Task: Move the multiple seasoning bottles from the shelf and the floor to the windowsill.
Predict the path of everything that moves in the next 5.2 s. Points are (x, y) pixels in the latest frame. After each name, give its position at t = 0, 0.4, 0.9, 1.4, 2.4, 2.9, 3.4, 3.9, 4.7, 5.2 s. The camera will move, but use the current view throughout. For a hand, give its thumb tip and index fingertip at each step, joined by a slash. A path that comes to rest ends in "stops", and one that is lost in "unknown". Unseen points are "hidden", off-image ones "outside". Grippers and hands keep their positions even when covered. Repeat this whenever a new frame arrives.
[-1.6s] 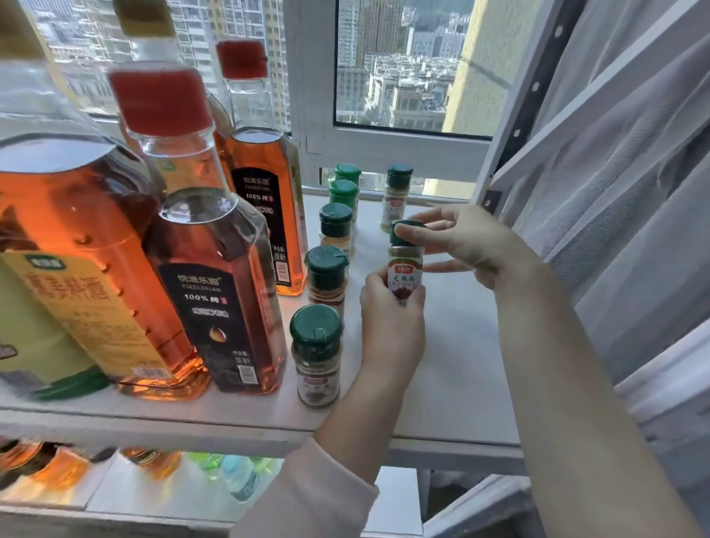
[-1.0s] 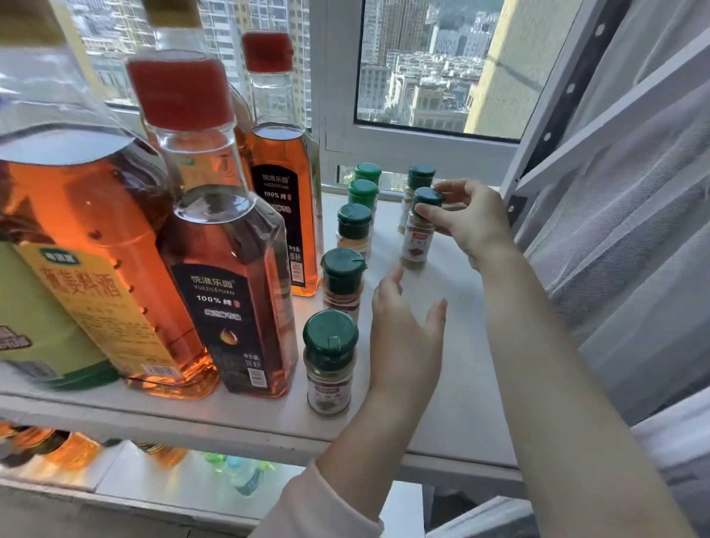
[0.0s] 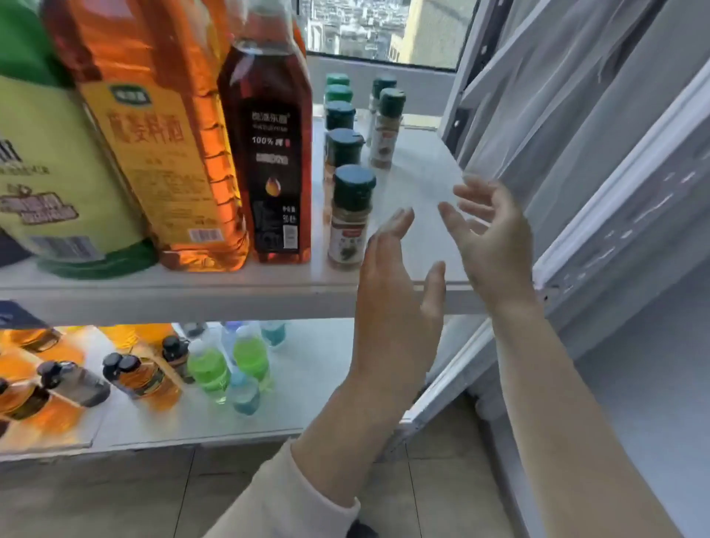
dark green-capped brown spice bottle: hidden hidden hidden outside (296, 516) (299, 533) outside outside (477, 243) (404, 152)
dark green-capped chili powder bottle: hidden hidden hidden outside outside outside outside outside (408, 309) (426, 233)
left hand: (440, 260)/(414, 206) (334, 438)/(318, 385) outside outside outside outside outside outside (431, 338)/(406, 313) (459, 243)/(427, 231)
right hand: (439, 200)/(460, 177) (382, 406)/(395, 379) outside outside (312, 517)/(300, 507) outside/(305, 526) outside outside (449, 256)/(471, 232) (382, 166)/(405, 147)

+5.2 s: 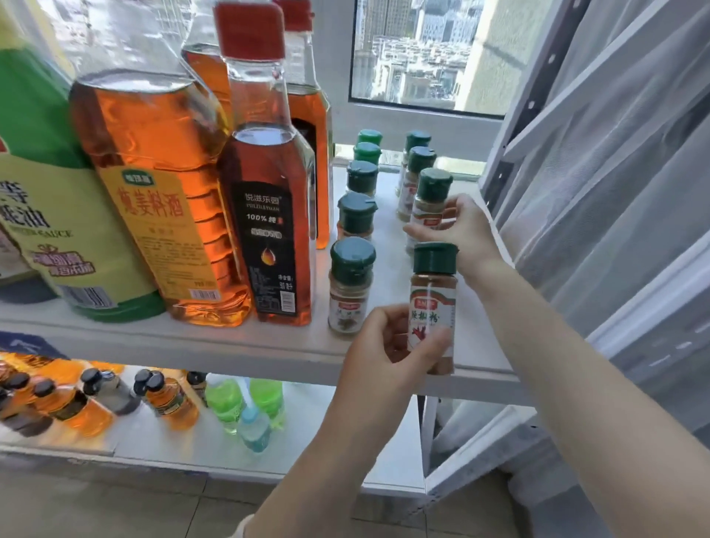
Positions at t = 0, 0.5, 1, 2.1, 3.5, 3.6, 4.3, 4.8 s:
dark green-capped chili powder bottle: (433, 308) (430, 282) (453, 267) (422, 238) hidden hidden hidden hidden
left hand: (456, 336)/(433, 308) (450, 298)/(434, 284) (474, 289)/(447, 264) (462, 328)/(437, 272) outside outside outside outside
right hand: (403, 225)/(430, 206) (393, 220)/(419, 202) (476, 227)/(474, 204) (422, 227)/(440, 186) outside outside outside outside

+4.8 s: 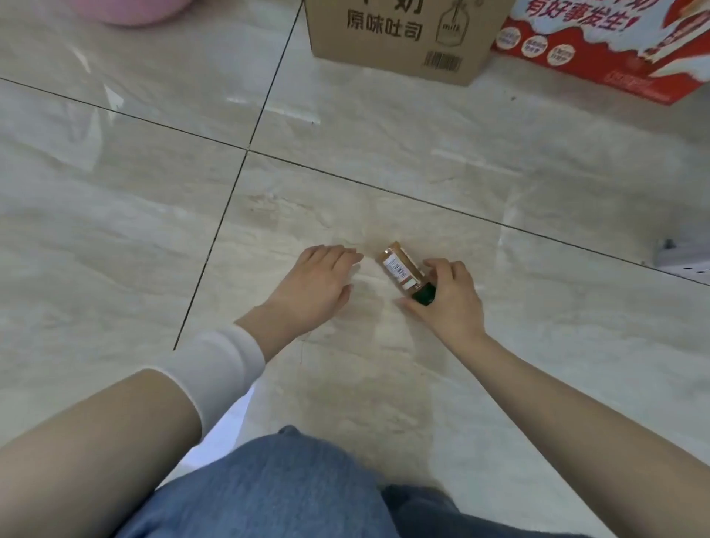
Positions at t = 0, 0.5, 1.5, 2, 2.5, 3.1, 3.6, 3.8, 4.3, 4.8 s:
dark green-capped orange-brown seasoning bottle: (406, 274) (435, 273) hidden hidden hidden hidden hidden hidden hidden hidden
left hand: (346, 287)/(346, 267) (351, 266)/(351, 243) unknown
right hand: (399, 299)/(425, 262) (434, 284)/(440, 270) unknown

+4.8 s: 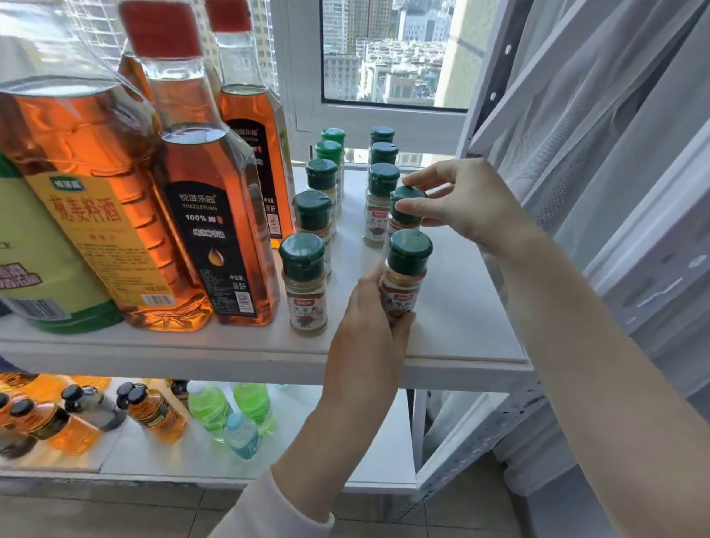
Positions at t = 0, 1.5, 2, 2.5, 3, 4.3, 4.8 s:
dark green-capped pepper powder bottle: (383, 154) (383, 154) (383, 154) (383, 154) (383, 154) (379, 162) (406, 137)
dark green-capped brown spice bottle: (379, 204) (379, 204) (379, 204) (381, 196) (395, 194) (417, 186) (417, 186)
dark green-capped chili powder bottle: (404, 216) (435, 231) stops
dark green-capped orange-brown seasoning bottle: (403, 277) (459, 282) stops
left hand: (413, 309)/(388, 255) (465, 316)/(445, 270) (475, 317)/(438, 255) (399, 226)/(374, 206) (395, 222)/(368, 201) (385, 189)/(353, 179) (386, 184)/(353, 173)
right hand: (394, 204)/(402, 182) (430, 205)/(437, 185) (424, 203)/(433, 182) (364, 168)/(378, 145) (385, 180)/(391, 163) (364, 166)/(382, 149) (405, 148)/(410, 134)

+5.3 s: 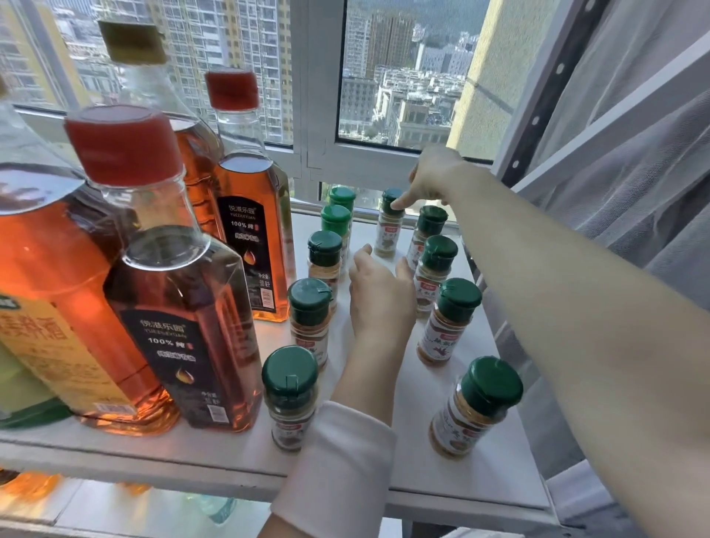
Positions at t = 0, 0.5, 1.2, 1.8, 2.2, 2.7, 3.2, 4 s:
dark green-capped beige seasoning bottle: (389, 222) (408, 214) (416, 212) (413, 216) stops
bright green-capped seasoning bottle: (342, 197) (342, 197) (342, 197) (340, 199) (374, 218) (384, 216) (380, 228) (380, 228)
bright green-capped seasoning bottle: (336, 221) (336, 221) (336, 221) (336, 221) (336, 221) (336, 221) (336, 221) (371, 240)
left hand: (399, 252)/(363, 239) (398, 249)/(364, 235) (400, 251)/(363, 234) (399, 258)/(363, 237) (406, 262)/(371, 244) (406, 266)/(370, 245) (406, 266)/(373, 247) (409, 281)/(376, 259)
right hand: (392, 210)/(409, 190) (397, 203)/(411, 186) (413, 203)/(432, 193) (328, 205)/(330, 193) (371, 203)/(372, 190) (382, 196)/(381, 183) (361, 177)/(366, 160) (366, 220)/(363, 208)

